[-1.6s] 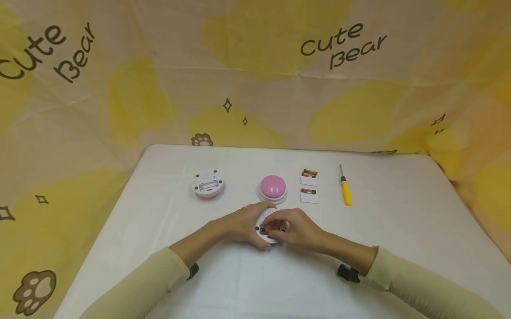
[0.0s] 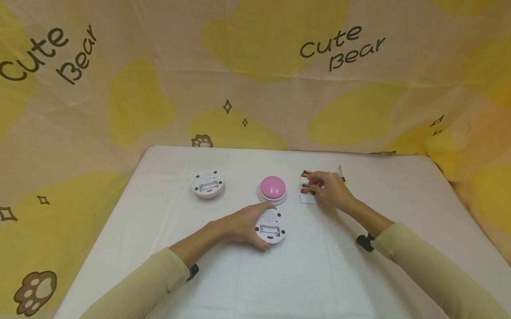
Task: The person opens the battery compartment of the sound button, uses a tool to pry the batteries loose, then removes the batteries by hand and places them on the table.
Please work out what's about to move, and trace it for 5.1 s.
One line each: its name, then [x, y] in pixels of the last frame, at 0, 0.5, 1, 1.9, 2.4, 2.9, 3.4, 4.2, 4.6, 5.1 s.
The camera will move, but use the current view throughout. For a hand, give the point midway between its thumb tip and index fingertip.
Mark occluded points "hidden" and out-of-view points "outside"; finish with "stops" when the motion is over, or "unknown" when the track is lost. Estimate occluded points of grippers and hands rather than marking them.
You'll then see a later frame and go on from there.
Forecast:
round pink and white sound button: [271, 226] [271, 227] [271, 226] [264, 211] [253, 191] [246, 183] [241, 182] stops
right hand: [305, 186] [305, 186] [306, 186] [307, 189] [304, 192] [298, 190] [294, 190] stops

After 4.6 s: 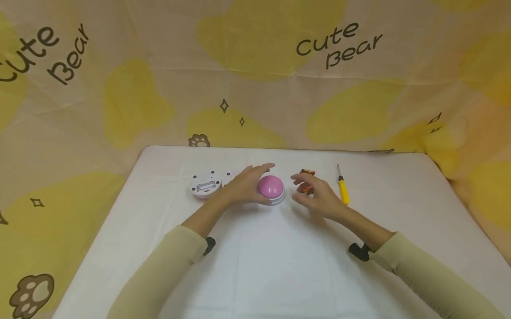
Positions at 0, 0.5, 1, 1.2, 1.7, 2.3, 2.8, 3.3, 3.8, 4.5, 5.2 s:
round pink and white sound button: [271, 190] [271, 190] [271, 190] [273, 189] [276, 178] [282, 181] [280, 188] [280, 195] [281, 208] [280, 215] [280, 216]
white battery cover: hidden hidden hidden hidden hidden hidden hidden [284, 192] [282, 200] [280, 207] [279, 209]
left hand: [271, 184] [273, 185] [274, 185] [274, 183] [275, 171] [277, 175] [275, 185] [278, 193] [279, 208] [276, 217] [278, 219]
right hand: [290, 188] [290, 188] [291, 188] [293, 187] [295, 184] [291, 189] [288, 190] [286, 193] [285, 201] [281, 210] [279, 212]

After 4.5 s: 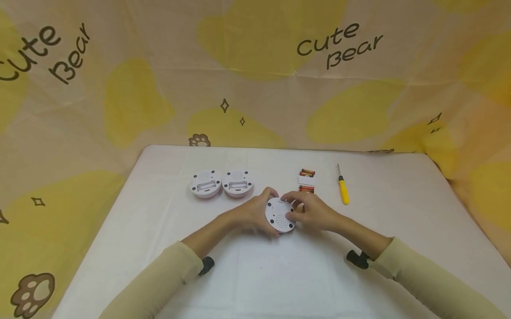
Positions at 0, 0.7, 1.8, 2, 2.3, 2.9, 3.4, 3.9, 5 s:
right hand: [281, 209] [279, 212] [278, 213] [278, 214] [279, 213] [279, 213] [279, 213] [280, 212] [290, 201]

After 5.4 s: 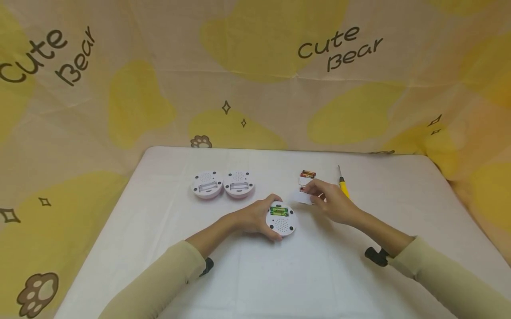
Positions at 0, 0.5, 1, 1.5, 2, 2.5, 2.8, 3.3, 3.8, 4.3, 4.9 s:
white battery cover: [302, 198] [310, 209] [309, 216] stops
yellow-handled screwdriver: [343, 186] [343, 186] [343, 186] [343, 186] [343, 186] [342, 185] [342, 185] [343, 184] [336, 178] [328, 185] [315, 200]
right hand: [305, 197] [313, 207] [311, 215] [310, 217] [326, 182] [336, 182] [335, 186] [338, 185] [335, 178] [320, 186] [310, 202]

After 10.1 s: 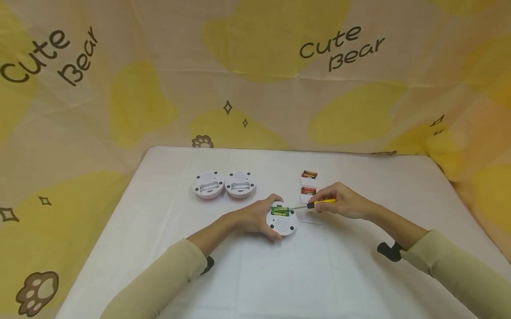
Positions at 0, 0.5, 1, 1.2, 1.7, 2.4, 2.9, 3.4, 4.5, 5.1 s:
yellow-handled screwdriver: [315, 204] [316, 205] [319, 204] [320, 203] [320, 203] [319, 205] [316, 211] [313, 216] stops
left hand: [280, 221] [282, 218] [276, 217] [273, 216] [269, 219] [269, 218] [272, 220] [278, 222] [285, 224] [284, 225]
right hand: [309, 208] [311, 209] [314, 209] [315, 208] [316, 208] [313, 210] [310, 215] [307, 222] stops

